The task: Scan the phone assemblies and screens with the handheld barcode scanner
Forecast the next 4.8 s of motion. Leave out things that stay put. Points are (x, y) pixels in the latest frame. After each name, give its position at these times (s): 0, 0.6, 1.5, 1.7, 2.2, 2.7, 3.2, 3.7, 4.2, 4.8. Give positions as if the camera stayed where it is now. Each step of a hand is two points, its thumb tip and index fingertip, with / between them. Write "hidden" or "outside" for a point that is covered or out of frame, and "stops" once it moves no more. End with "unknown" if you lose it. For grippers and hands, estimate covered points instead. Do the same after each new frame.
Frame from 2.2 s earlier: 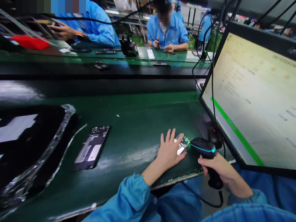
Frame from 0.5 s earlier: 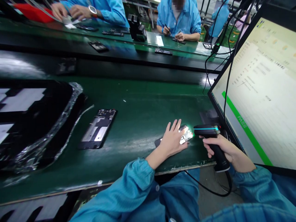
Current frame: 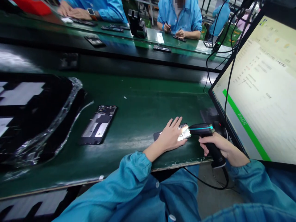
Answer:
black handheld barcode scanner: (207, 136) (205, 134) (208, 140) (207, 142) (205, 143) (203, 142) (203, 143) (202, 136) stops
right hand: (199, 141)/(202, 142) (197, 139)/(200, 141) (199, 144)/(202, 147) (198, 147)/(201, 149) (197, 146)/(200, 147) (196, 146)/(197, 147) (196, 147)/(198, 147) (193, 141)/(195, 142) (195, 141)/(196, 145) (194, 142)/(196, 145)

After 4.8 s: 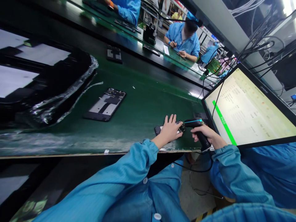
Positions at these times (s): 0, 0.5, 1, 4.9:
black handheld barcode scanner: (198, 128) (194, 122) (195, 122) (179, 114)
right hand: (191, 132)/(193, 134) (188, 127)/(190, 128) (188, 127)/(189, 127) (176, 111)/(172, 109)

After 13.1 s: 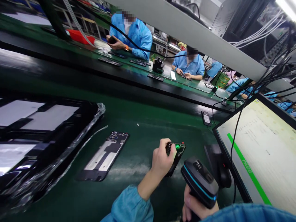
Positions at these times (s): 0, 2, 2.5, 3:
black handheld barcode scanner: (200, 185) (186, 167) (180, 159) (175, 152)
phone assembly with circuit board: (175, 158) (168, 165) (158, 172) (158, 172)
left hand: (172, 145)/(171, 144) (170, 151)/(169, 141) (14, 130)/(25, 127) (48, 109)/(46, 106)
right hand: (185, 195)/(185, 205) (173, 180)/(178, 162) unknown

